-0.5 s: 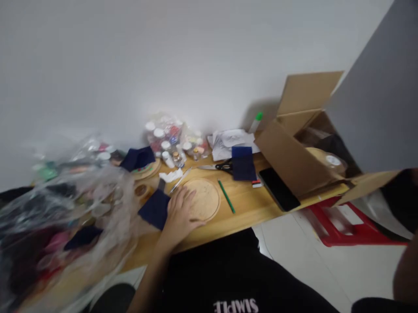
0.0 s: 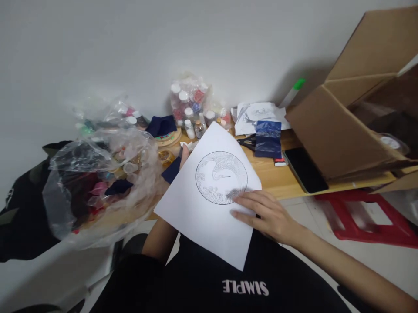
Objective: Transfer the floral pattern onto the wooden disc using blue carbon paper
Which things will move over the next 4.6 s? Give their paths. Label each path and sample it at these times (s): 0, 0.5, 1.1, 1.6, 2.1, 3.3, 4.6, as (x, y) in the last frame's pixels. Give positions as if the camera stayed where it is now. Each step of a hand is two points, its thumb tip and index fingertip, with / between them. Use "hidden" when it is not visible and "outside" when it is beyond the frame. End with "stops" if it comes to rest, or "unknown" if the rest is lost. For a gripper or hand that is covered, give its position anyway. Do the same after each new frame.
large white sheets with circular crane and flower design: (212, 191) (229, 187) (230, 171) (232, 160) (243, 152) (236, 159) (237, 90)
right hand: (244, 214)/(230, 212) (273, 166)/(266, 165) (256, 160)/(260, 157) (258, 152)/(262, 149) (261, 154)/(261, 151) (263, 153)/(264, 149) (364, 123)/(338, 117)

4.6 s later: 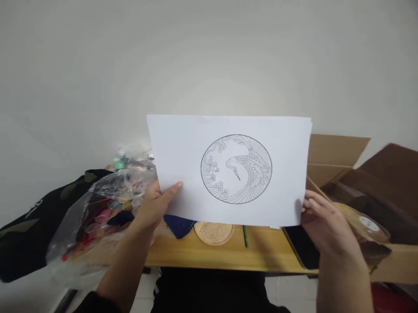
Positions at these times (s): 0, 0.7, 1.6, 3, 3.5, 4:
large white sheets with circular crane and flower design: (230, 170) (246, 167) (254, 136) (235, 157) (243, 143) (241, 140)
left hand: (182, 182)/(179, 179) (192, 171)/(188, 171) (186, 156)/(184, 153) (193, 157)/(186, 148) (192, 157)/(185, 148) (216, 164)/(208, 161)
right hand: (307, 200)/(297, 193) (298, 194)/(297, 191) (293, 157)/(292, 158) (272, 156)/(274, 151) (277, 153)/(282, 147) (275, 154)/(277, 148)

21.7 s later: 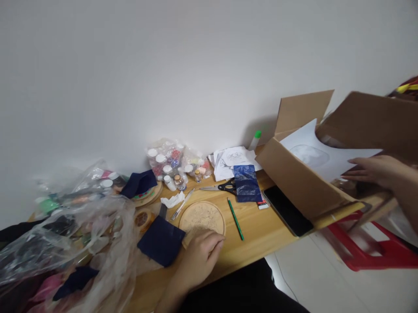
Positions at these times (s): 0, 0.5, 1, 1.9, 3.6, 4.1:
large white sheets with circular crane and flower design: hidden (306, 152) (306, 152) (306, 152) (333, 174) (298, 170)
left hand: (221, 242)/(227, 245) (211, 272)/(213, 282) (186, 243)/(211, 249) (196, 255)/(189, 214) (187, 242)/(184, 222) (190, 242)/(187, 225)

